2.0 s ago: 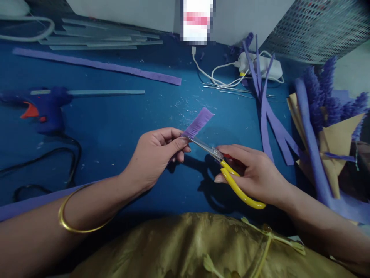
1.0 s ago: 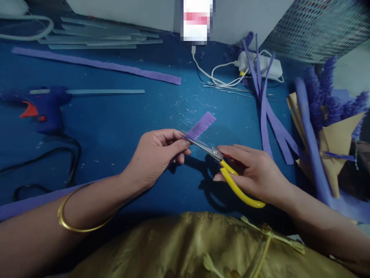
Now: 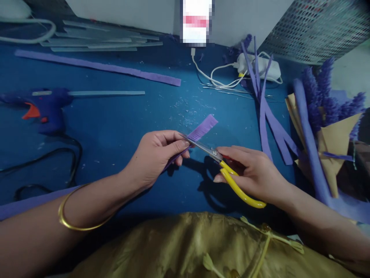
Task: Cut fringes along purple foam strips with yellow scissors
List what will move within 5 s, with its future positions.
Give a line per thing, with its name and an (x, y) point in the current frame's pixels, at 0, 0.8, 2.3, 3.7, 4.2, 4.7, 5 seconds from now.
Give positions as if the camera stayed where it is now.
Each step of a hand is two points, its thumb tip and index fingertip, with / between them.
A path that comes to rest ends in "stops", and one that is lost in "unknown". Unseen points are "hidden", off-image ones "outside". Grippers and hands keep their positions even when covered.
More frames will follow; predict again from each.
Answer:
left hand: (193, 144)/(191, 149) (195, 143)/(192, 146) (190, 141)/(190, 143) (195, 143)/(192, 146) (192, 142)/(191, 141) (193, 142)/(190, 144) (192, 142)/(190, 145)

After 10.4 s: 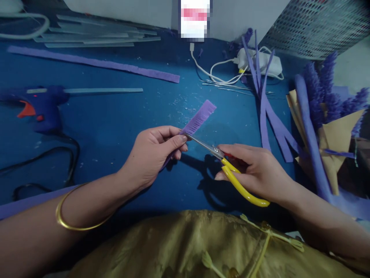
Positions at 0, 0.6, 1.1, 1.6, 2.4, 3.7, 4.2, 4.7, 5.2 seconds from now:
yellow-handled scissors: (225, 162) (224, 162) (223, 162) (222, 163) (223, 157) (240, 194) (227, 187) stops
fringed purple foam strip: (194, 124) (194, 128) (196, 130) (192, 132) (195, 120) (202, 154) (200, 152) (195, 148) (196, 147)
left hand: (189, 139)/(188, 140) (192, 140)/(189, 144) (191, 140)/(189, 148) (193, 137)/(187, 146) (190, 131)/(191, 131) (197, 169)/(190, 171) (193, 165)/(189, 170) (189, 162)/(187, 164) (191, 162)/(187, 166)
right hand: (214, 176)/(214, 158) (214, 176)/(213, 158) (211, 175)/(211, 155) (210, 176)/(217, 171) (212, 172)/(215, 156) (228, 217)/(220, 200) (218, 209)/(210, 183) (215, 207)/(210, 177) (215, 207)/(211, 181)

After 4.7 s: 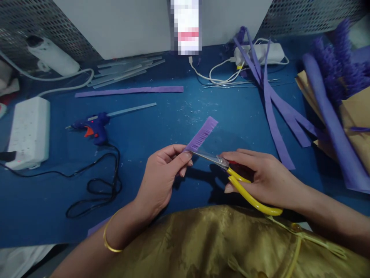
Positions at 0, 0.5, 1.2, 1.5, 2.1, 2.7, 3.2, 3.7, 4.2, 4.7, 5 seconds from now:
right hand: (221, 188)/(217, 165) (221, 188)/(217, 168) (220, 188)/(218, 169) (220, 189)/(218, 170) (221, 189)/(217, 166) (222, 189)/(220, 172) (222, 189)/(218, 168) (222, 187)/(221, 172) (223, 189)/(226, 184) (222, 189)/(217, 167) (221, 188)/(218, 169)

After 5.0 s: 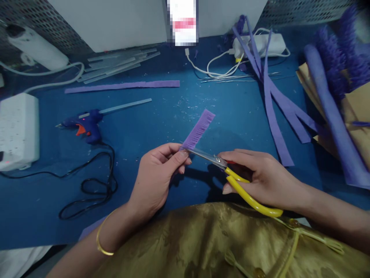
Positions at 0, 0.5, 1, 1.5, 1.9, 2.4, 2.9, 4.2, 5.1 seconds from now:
right hand: (219, 187)/(216, 167) (219, 188)/(217, 170) (219, 187)/(218, 171) (222, 188)/(223, 177) (222, 188)/(226, 181) (220, 190)/(215, 166) (220, 190)/(218, 172) (221, 186)/(223, 178) (219, 189)/(216, 168)

